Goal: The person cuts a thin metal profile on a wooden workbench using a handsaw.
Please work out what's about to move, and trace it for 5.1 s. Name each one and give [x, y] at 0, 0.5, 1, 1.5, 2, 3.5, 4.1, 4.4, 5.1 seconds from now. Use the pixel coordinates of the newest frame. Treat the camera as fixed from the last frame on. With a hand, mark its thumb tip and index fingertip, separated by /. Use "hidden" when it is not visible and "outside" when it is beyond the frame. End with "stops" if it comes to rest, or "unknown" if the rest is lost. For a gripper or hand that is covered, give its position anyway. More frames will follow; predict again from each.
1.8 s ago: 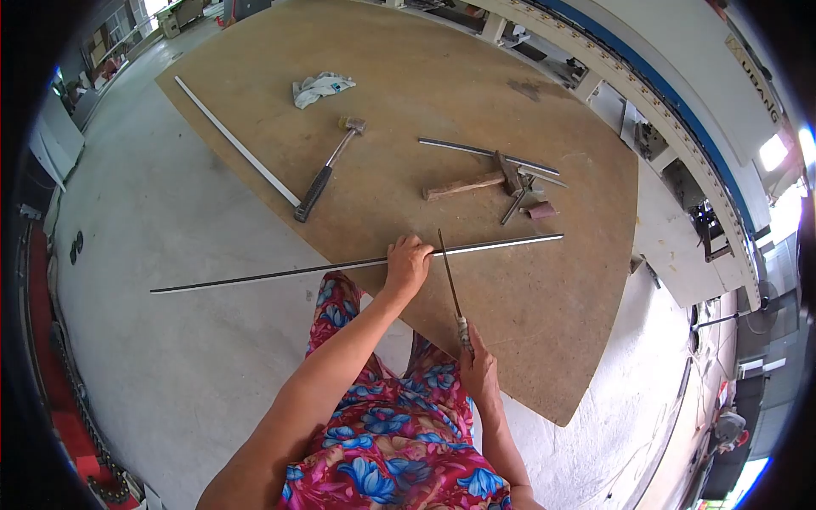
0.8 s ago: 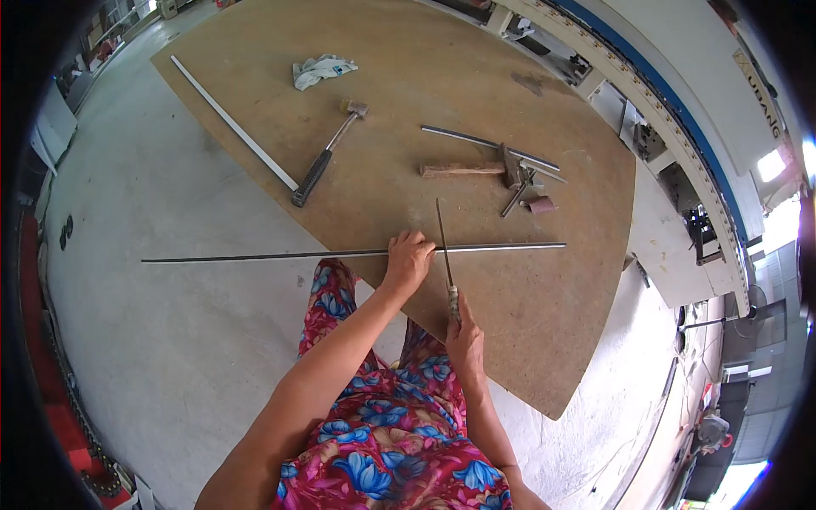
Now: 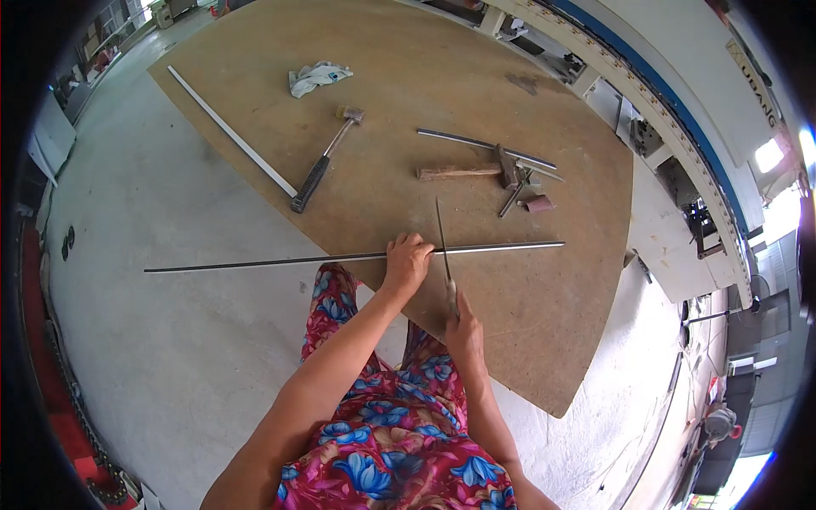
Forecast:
small handsaw with wrapped handle: [447, 264] [446, 269] [512, 315] [509, 305] [509, 276] [497, 298] [557, 247] [557, 261] hidden
long thin metal profile: [360, 258] [366, 254] [367, 258] [376, 261] [378, 262] [310, 259] [433, 129] [462, 151] hidden
left hand: [429, 255]/[430, 249] [431, 256]/[432, 250] [419, 272]/[423, 264] [471, 279]/[480, 268] [475, 277]/[482, 271] [414, 332]/[416, 320] unknown
right hand: [454, 316]/[460, 293] [452, 320]/[459, 293] [505, 370]/[517, 344] [503, 354]/[515, 330] [507, 323]/[515, 300] [485, 356]/[492, 356] [520, 295]/[519, 300] [526, 294]/[525, 298] unknown

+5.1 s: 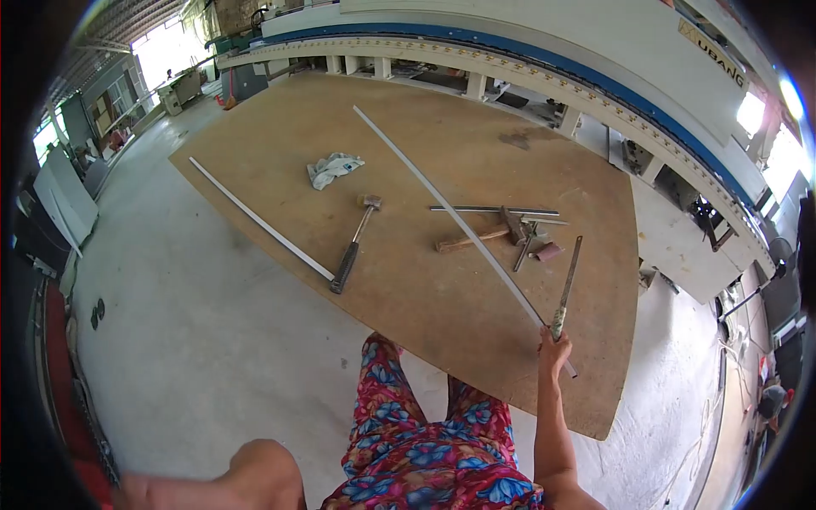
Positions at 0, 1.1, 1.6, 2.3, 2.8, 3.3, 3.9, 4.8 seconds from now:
small handsaw with wrapped handle: hidden [534, 261] [517, 282] [501, 288] [503, 294] [624, 328] [692, 390] [689, 392]
long thin metal profile: [256, 219] [256, 219] [256, 219] [241, 212] [306, 267] [372, 280] [424, 322] [469, 352]
mallet with black grip: [353, 244] [353, 244] [373, 238] [392, 234] stops

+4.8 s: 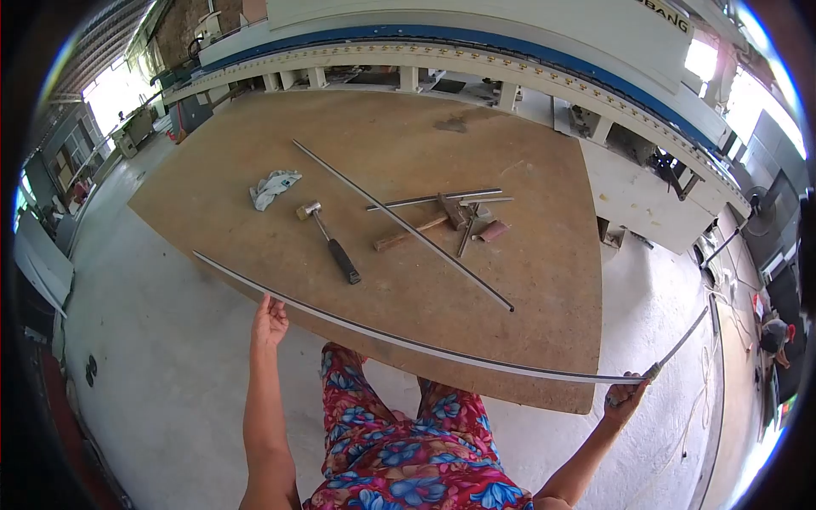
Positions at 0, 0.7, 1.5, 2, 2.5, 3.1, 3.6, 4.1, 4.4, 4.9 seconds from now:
small handsaw with wrapped handle: [671, 352] [572, 272] [368, 230] [359, 284] [437, 287] [488, 254] [468, 274] [398, 329] [374, 343] [400, 336]
long thin metal profile: [403, 223] [403, 223] [330, 189] [324, 198] stops
long thin metal profile: [414, 347] [359, 365] [355, 387] [390, 348] [438, 334] [467, 311] [451, 271] [439, 266] [430, 272] [440, 266]
left hand: [265, 291]/[272, 299] [249, 358]/[256, 359] [297, 392]/[304, 388] [324, 369]/[333, 366] [401, 362]/[414, 358] [322, 411]/[319, 398] [373, 325]/[370, 321] [359, 320]/[354, 309] [337, 334]/[330, 323] [353, 325]/[348, 313]
right hand: [648, 380]/[635, 383] [555, 321]/[556, 311] [391, 273]/[394, 256] [391, 339]/[392, 330] [433, 327]/[430, 321] [480, 288]/[479, 283] [469, 324]/[472, 316] [422, 369]/[422, 350] [405, 382]/[401, 360] [423, 375]/[419, 350]

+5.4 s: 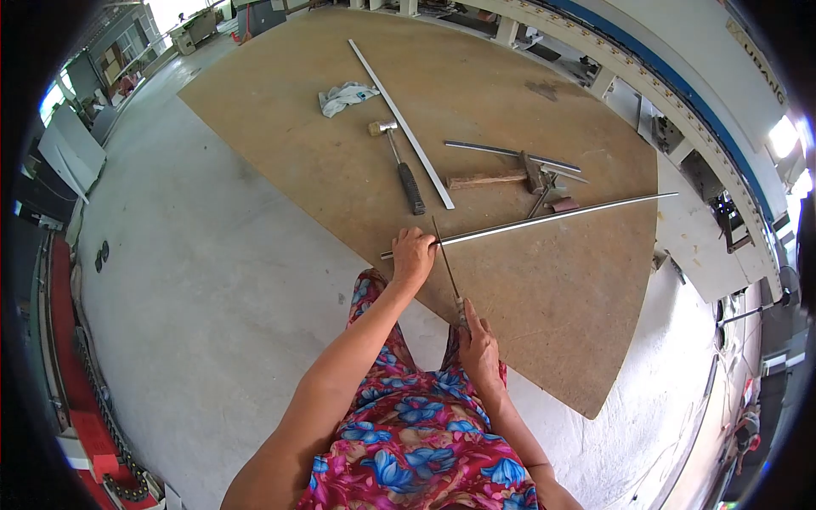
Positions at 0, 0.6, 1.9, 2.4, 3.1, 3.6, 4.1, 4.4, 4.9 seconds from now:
small handsaw with wrapped handle: [453, 282] [445, 253] [480, 266] stops
long thin metal profile: [530, 222] [534, 222] [538, 221] [538, 222] [531, 222] [529, 223] [532, 222] [567, 203] [548, 202]
mallet with black grip: [402, 164] [402, 164] [401, 160] [390, 144] stops
left hand: [435, 247]/[433, 241] [435, 247]/[432, 244] [431, 205]/[426, 209] [440, 243]/[431, 221] [437, 247]/[432, 242] [436, 249]/[433, 245] [435, 251]/[434, 247] [432, 248]/[430, 241] [436, 258]/[434, 252]
right hand: [466, 329]/[470, 300] [456, 304]/[461, 274] [481, 319]/[491, 292] stops

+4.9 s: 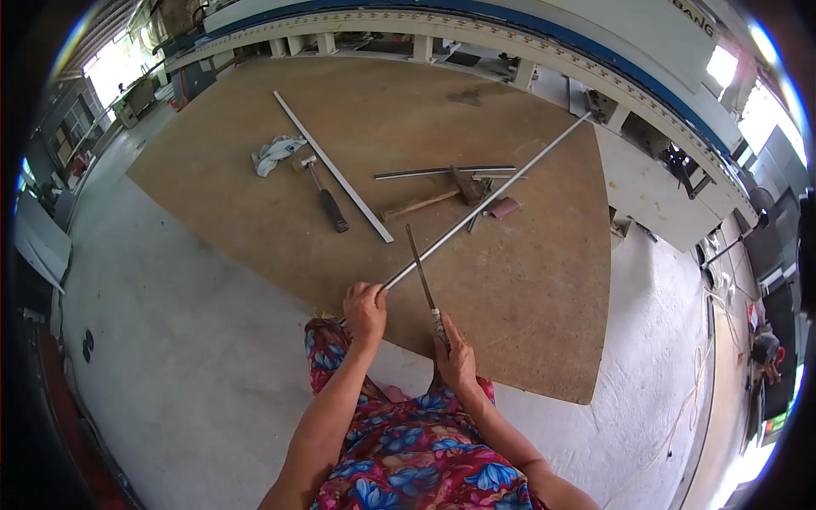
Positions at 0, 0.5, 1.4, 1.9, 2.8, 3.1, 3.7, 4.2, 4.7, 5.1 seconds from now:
small handsaw with wrapped handle: [427, 291] [415, 300] [401, 302] [407, 309] [398, 295] [396, 293] [413, 318] [414, 321] [387, 281] [410, 313]
long thin metal profile: [476, 213] [468, 228] [462, 231] [460, 231] [458, 232] [457, 231] [454, 234] stops
right hand: [439, 341]/[444, 315] [434, 347]/[435, 320] [426, 345]/[422, 317] [430, 349]/[425, 322] [424, 334]/[420, 308] [420, 333]/[416, 307] [438, 360]/[434, 333] [439, 364]/[435, 337] [410, 316]/[407, 291] [432, 353]/[431, 327]

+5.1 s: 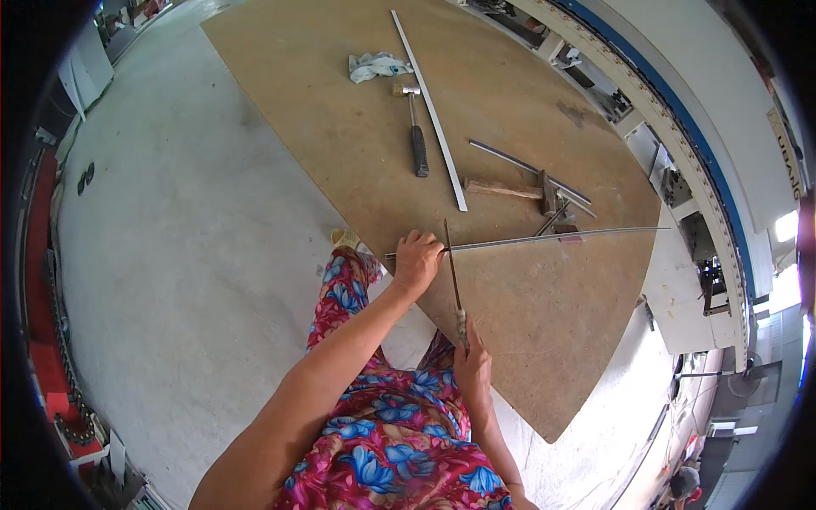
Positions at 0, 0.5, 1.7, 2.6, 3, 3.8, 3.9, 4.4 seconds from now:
small handsaw with wrapped handle: [456, 291] [451, 261] [478, 290] [460, 299] [457, 288] [460, 299] [455, 273] [460, 307]
long thin metal profile: [532, 238] [534, 238] [532, 237] [530, 237] [529, 237] [535, 237] [540, 238] [551, 239]
right hand: [460, 338]/[470, 313] [455, 310]/[464, 283] [473, 351]/[484, 321] [465, 352]/[475, 323] [462, 339]/[471, 311] [462, 349]/[471, 322] [459, 322]/[468, 293] [462, 357]/[471, 331]

